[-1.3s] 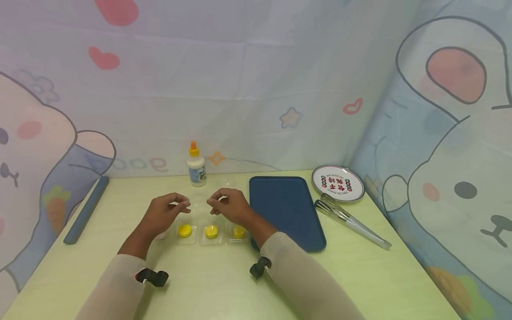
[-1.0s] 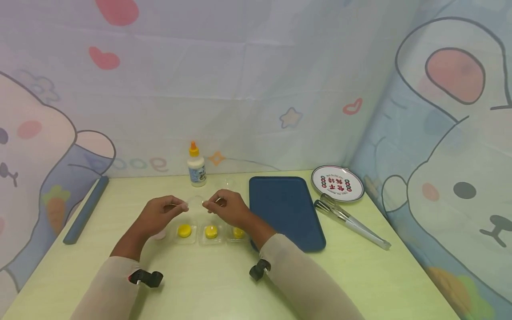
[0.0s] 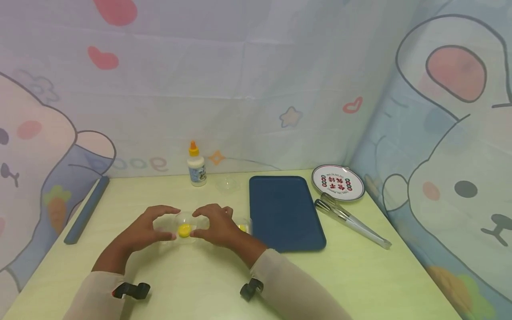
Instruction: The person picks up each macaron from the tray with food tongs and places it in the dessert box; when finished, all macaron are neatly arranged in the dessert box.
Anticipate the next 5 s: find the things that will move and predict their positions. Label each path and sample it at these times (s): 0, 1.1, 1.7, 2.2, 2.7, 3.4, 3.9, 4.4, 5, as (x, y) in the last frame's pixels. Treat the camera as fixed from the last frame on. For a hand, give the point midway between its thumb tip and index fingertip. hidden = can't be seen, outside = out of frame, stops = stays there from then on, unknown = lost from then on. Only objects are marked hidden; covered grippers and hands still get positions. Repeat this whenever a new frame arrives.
left hand: (182, 220) (183, 226) (182, 228) (184, 220) (196, 204) (209, 191) (217, 186) (220, 188) (220, 189)
right hand: (194, 220) (194, 226) (194, 227) (196, 223) (205, 211) (220, 195) (228, 189) (232, 186) (233, 187)

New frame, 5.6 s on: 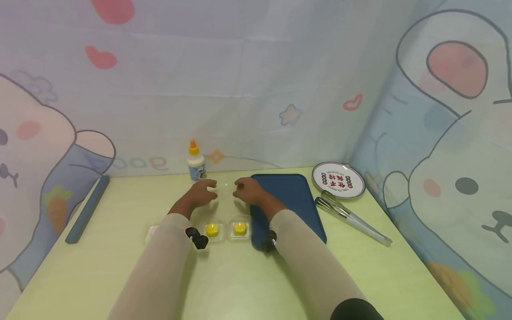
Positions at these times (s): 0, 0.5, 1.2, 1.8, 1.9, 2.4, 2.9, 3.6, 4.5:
clear plastic dome lid: (226, 188) (223, 193) (215, 200) (199, 199) (197, 199) (184, 203) (167, 212) (157, 225) (157, 229)
left hand: (218, 187) (215, 188) (205, 188) (193, 193) (192, 194) (179, 199) (165, 209) (154, 219) (153, 224)
right hand: (234, 187) (233, 191) (224, 193) (208, 195) (207, 196) (196, 202) (179, 209) (168, 220) (167, 225)

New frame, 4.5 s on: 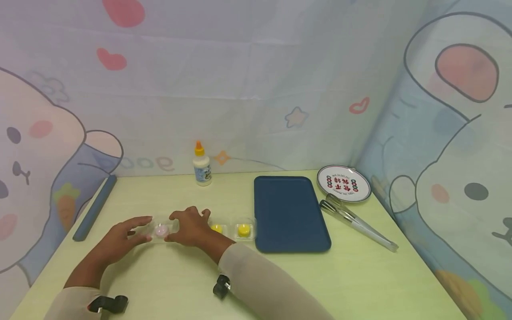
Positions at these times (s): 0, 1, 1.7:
right hand: (172, 225) (173, 226) (202, 210)

